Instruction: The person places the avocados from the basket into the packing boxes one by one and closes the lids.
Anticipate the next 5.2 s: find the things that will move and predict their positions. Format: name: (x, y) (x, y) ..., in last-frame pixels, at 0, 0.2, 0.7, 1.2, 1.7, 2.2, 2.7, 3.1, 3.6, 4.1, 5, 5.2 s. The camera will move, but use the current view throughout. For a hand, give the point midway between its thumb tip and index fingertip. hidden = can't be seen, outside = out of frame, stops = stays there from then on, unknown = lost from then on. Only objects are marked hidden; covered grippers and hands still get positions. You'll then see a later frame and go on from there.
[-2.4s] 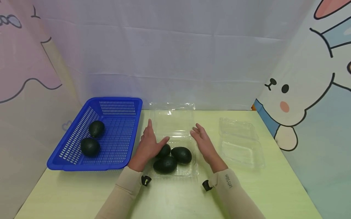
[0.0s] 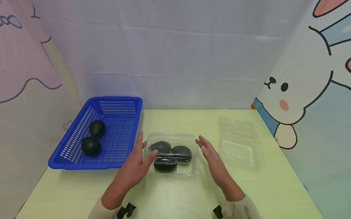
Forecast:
clear plastic clamshell box: (172, 154) (172, 154) (172, 154) (178, 154) stops
left hand: (148, 139) (149, 142) (151, 149) (158, 151) (154, 154) (153, 158) (155, 162) stops
right hand: (200, 141) (200, 144) (198, 148) (204, 147) (205, 150) (206, 154) (206, 158) (204, 161) stops

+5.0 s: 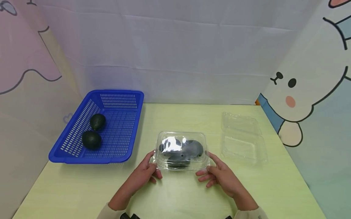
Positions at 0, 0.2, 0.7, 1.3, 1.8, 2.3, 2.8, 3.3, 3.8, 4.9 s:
clear plastic clamshell box: (182, 151) (181, 151) (182, 151) (182, 151) (181, 149) (179, 139) (178, 131) (179, 130) (178, 126) (176, 118)
left hand: (156, 157) (157, 157) (157, 158) (157, 157) (155, 154) (155, 148) (156, 144) (170, 150) (170, 148) unknown
right hand: (205, 159) (205, 159) (205, 159) (205, 159) (205, 156) (203, 145) (199, 140) (189, 147) (185, 145) (182, 134)

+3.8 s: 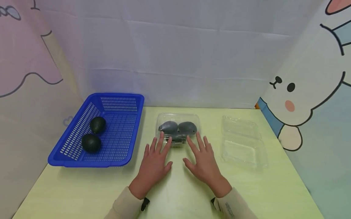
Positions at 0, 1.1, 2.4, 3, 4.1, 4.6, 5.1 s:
clear plastic clamshell box: (178, 130) (176, 121) stops
clear plastic clamshell box: (243, 142) (243, 142) (243, 142) (242, 142) (235, 149) (232, 154) (230, 157)
right hand: (185, 149) (182, 137) (267, 137) (263, 146) (256, 154) (254, 158) (253, 162)

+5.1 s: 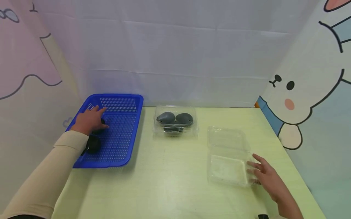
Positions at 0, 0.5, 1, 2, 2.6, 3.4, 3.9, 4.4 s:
clear plastic clamshell box: (230, 156) (229, 156) (229, 156) (223, 158) (217, 159) stops
dark green avocado: (99, 125) (99, 126) (99, 126) (104, 108) (135, 104) (186, 130) (209, 152) (210, 159)
left hand: (105, 118) (105, 124) (102, 125) (107, 111) (140, 108) (189, 137) (211, 159) (213, 162)
right hand: (252, 161) (252, 162) (252, 162) (246, 164) (240, 164) stops

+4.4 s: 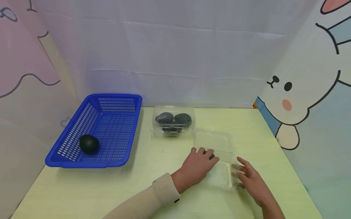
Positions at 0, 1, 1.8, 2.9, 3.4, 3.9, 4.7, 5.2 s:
left hand: (211, 162) (209, 167) (142, 133) (101, 141) (96, 147) stops

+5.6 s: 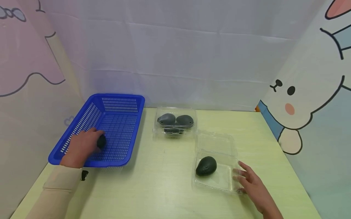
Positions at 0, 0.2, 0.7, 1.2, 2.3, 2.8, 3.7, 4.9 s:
dark green avocado: (99, 141) (102, 138) (124, 134) (159, 137) (215, 162) (227, 177) (223, 175) (223, 177)
left hand: (101, 142) (104, 139) (127, 135) (162, 140) (216, 164) (230, 178) (228, 176) (214, 158)

